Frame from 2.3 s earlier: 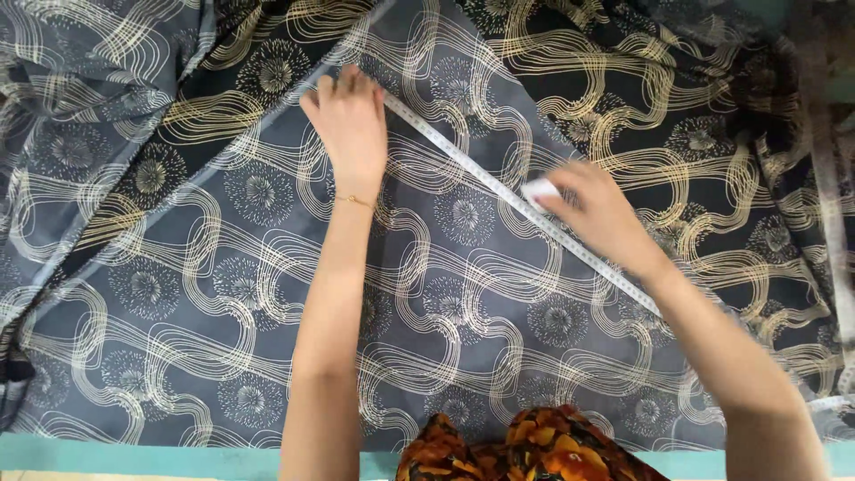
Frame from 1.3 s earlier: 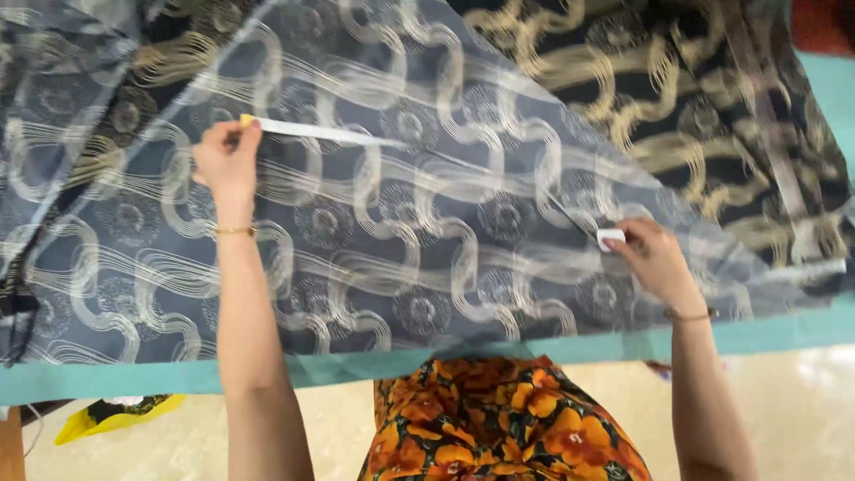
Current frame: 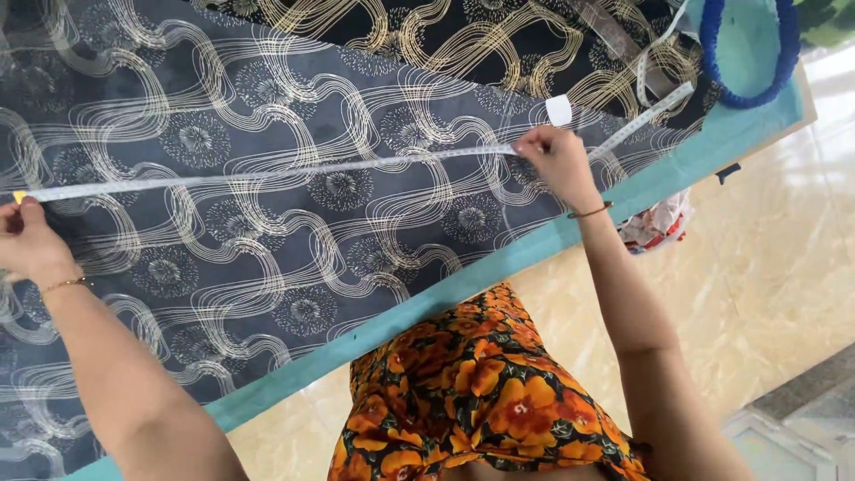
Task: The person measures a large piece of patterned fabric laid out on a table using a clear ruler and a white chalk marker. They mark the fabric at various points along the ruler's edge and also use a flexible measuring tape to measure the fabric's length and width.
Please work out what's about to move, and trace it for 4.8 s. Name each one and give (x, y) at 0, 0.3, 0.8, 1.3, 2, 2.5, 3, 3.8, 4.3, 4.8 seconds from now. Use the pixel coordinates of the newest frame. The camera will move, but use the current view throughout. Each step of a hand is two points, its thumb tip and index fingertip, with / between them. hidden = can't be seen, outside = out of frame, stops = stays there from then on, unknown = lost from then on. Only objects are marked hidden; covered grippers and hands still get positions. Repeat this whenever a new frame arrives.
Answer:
white measuring tape: (361, 163) (365, 155) (370, 152) (373, 146) (380, 136) (375, 136) (390, 132) (392, 132) (397, 135) (373, 132)
white tailor's chalk: (558, 110) (558, 110) (558, 110) (558, 110) (558, 110) (558, 110) (558, 110) (558, 110) (571, 87) (587, 91)
left hand: (28, 199)/(24, 200) (37, 187)/(29, 187) (42, 181)/(38, 181) (49, 169)/(42, 173) (62, 153)/(53, 160) (64, 137)/(58, 144) (88, 158)/(80, 146) (103, 157)/(80, 145) (104, 158)/(89, 146) (119, 153)/(78, 140)
right hand: (517, 148)/(522, 146) (520, 137)/(526, 133) (520, 134)/(531, 131) (524, 132)/(534, 128) (532, 124)/(547, 119) (535, 127)/(551, 125) (535, 125)/(550, 118) (521, 124)/(535, 121) (547, 109)/(560, 104) (585, 98)/(607, 86)

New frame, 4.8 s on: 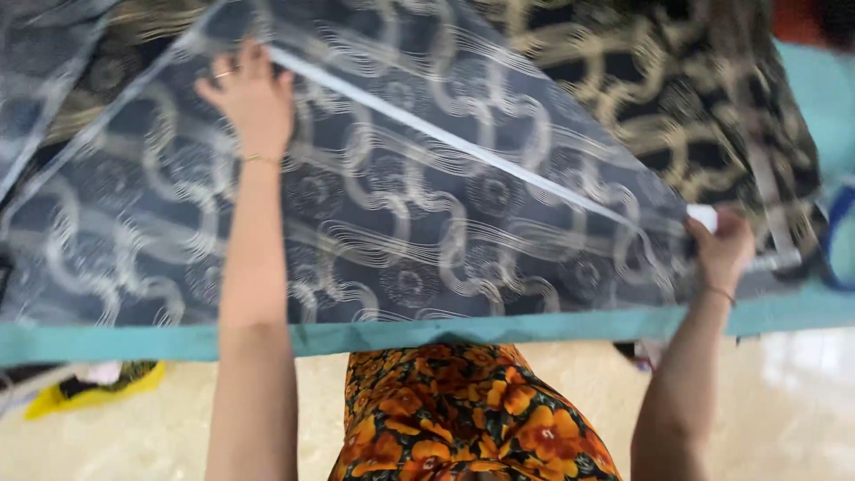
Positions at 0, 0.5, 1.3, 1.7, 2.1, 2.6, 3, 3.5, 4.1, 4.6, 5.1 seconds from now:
white measuring tape: (501, 163) (438, 134) (392, 125) (399, 121) (376, 107) (482, 160) (484, 181) (504, 212) (494, 208) stops
white tailor's chalk: (701, 218) (377, 61) (226, 41) (230, 29) (366, 96) (578, 200) (587, 222) (643, 238) (663, 239) (663, 234) (665, 231)
left hand: (286, 77)/(262, 50) (298, 79)/(261, 50) (298, 81)/(253, 55) (301, 76)/(247, 50) (282, 62)/(254, 44) (267, 55)/(241, 53) (260, 99)/(251, 105) (245, 134)/(231, 139) (225, 137)/(212, 137) (217, 142)/(207, 140) (220, 142)/(208, 143)
right hand: (691, 222)/(717, 221) (394, 68)/(397, 51) (247, 31)/(252, 32) (251, 15)/(255, 14) (379, 106)/(384, 94) (578, 204)/(589, 197) (589, 223)/(593, 220) (644, 245)/(650, 243) (658, 241)/(669, 239) (657, 237)/(664, 234) (658, 232)/(666, 232)

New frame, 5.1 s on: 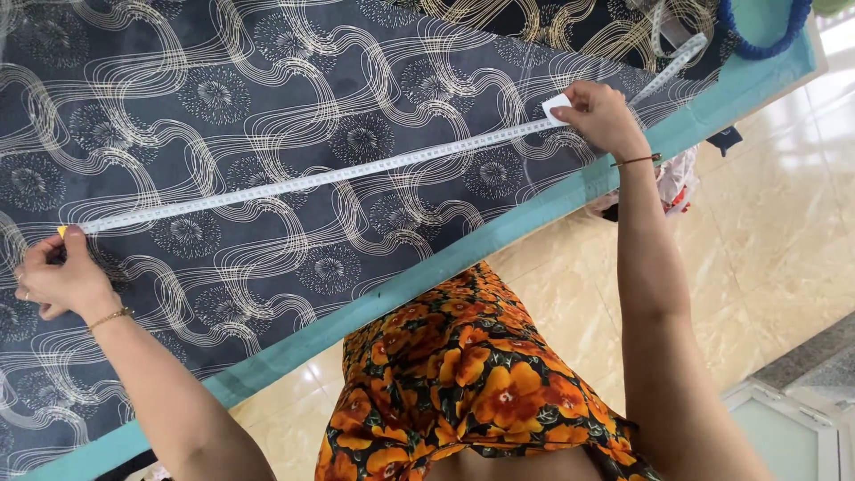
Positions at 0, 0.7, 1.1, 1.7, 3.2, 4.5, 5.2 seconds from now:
white measuring tape: (390, 163) (352, 173) (264, 194) (240, 207) (388, 149) (426, 177) (413, 181)
white tailor's chalk: (557, 108) (397, 93) (93, 197) (64, 232) (583, 103) (569, 116) (550, 108)
left hand: (78, 236)/(66, 243) (78, 241)/(71, 236) (137, 218)/(94, 225) (138, 219)/(92, 224) (117, 204)/(90, 203) (126, 279)/(98, 284) (145, 296)/(136, 288)
right hand: (554, 112)/(563, 107) (398, 98)/(401, 82) (98, 199)/(93, 187) (63, 222)/(60, 223) (578, 109)/(593, 104) (566, 120)/(576, 113) (548, 115)/(559, 102)

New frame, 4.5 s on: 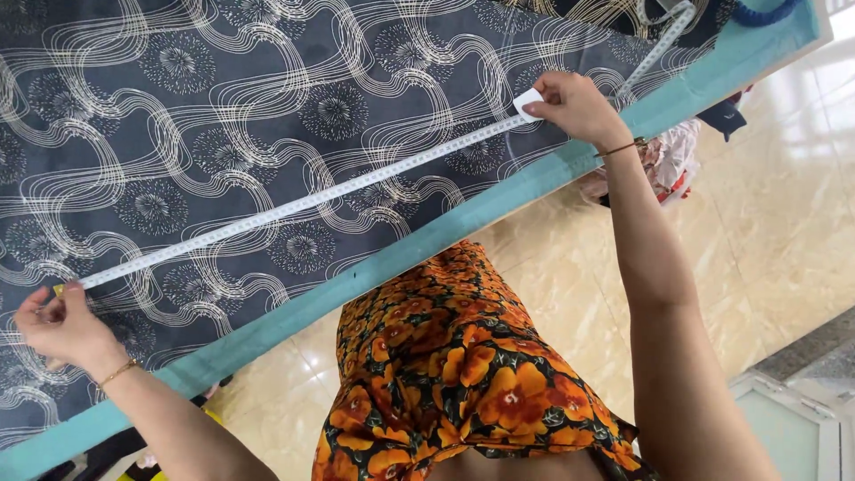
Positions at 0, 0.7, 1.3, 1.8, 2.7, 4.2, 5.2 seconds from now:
white measuring tape: (381, 174) (374, 177) (277, 250) (231, 264) (247, 260) (371, 214) (389, 225)
white tailor's chalk: (529, 104) (504, 97) (107, 280) (95, 307) (101, 279) (530, 144) (524, 150)
left hand: (77, 284)/(46, 291) (93, 302)/(83, 295) (159, 292)/(118, 299) (167, 288)/(123, 293) (157, 285)/(116, 291) (96, 363)/(71, 364) (139, 351)/(113, 354)
right hand: (526, 109)/(537, 101) (502, 105)/(513, 90) (114, 278)/(105, 271) (92, 297)/(94, 297) (111, 279)/(105, 269) (530, 151)/(539, 144) (524, 153)/(530, 140)

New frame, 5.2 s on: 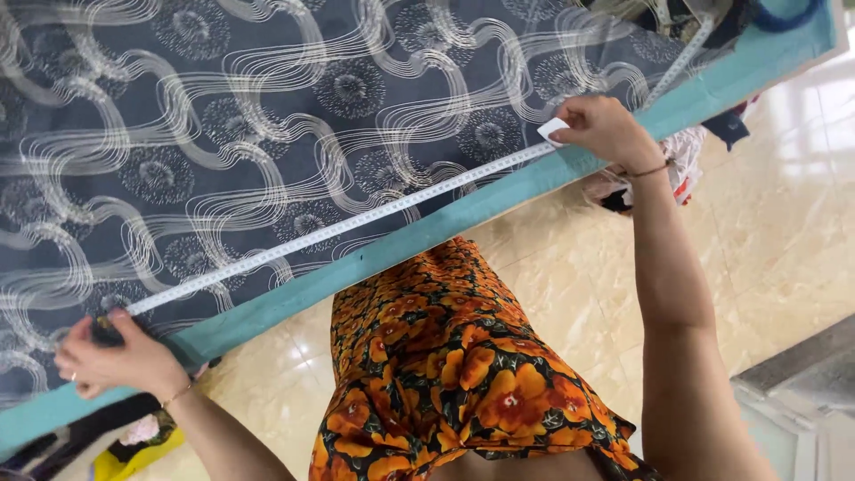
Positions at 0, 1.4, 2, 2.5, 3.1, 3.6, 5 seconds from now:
white measuring tape: (407, 202) (33, 431) (92, 382) (20, 412) (52, 370) (71, 341) hidden
white tailor's chalk: (553, 131) (126, 336) (210, 279) (268, 261) (279, 249) (287, 250) hidden
left hand: (128, 323)/(100, 324) (181, 308)/(148, 318) (167, 313)/(139, 317) (120, 333)/(63, 329) (7, 330)/outside outside (321, 153)/(291, 104)
right hand: (553, 134)/(559, 122) (125, 325)/(124, 326) (206, 287)/(214, 272) (263, 270)/(272, 258) (281, 256)/(286, 245) (288, 254)/(293, 246) unknown

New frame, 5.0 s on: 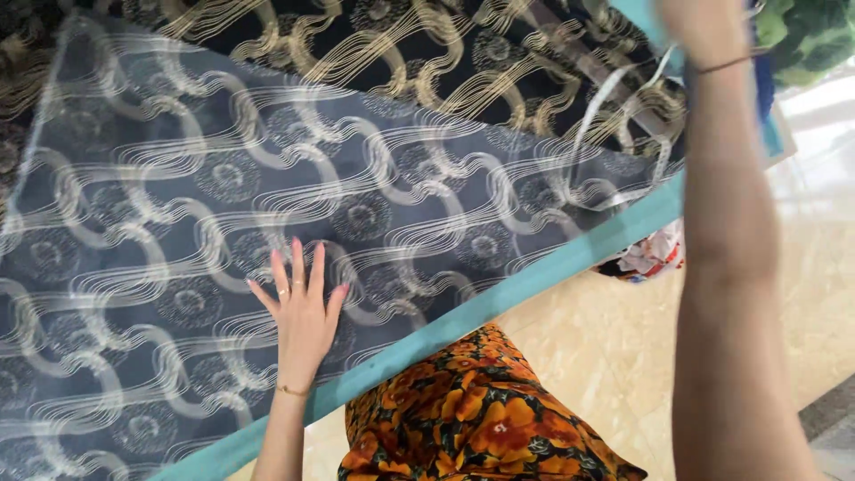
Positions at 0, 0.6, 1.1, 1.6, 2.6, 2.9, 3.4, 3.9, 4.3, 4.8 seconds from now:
white tailor's chalk: hidden outside outside (550, 1) (433, 150) (424, 149) (256, 167) outside outside outside
long clear ruler: (608, 83) outside outside outside (407, 139) (407, 125) (142, 135) (180, 25) (150, 106) (177, 158)
left hand: (345, 288)/(318, 248) (351, 281)/(316, 247) (337, 299)/(298, 271) (242, 330)/(191, 308) (251, 149)/(217, 98) (253, 153)/(210, 100) (173, 19)/(185, 10) (214, 36)/outside (215, 36)/outside (220, 38)/outside

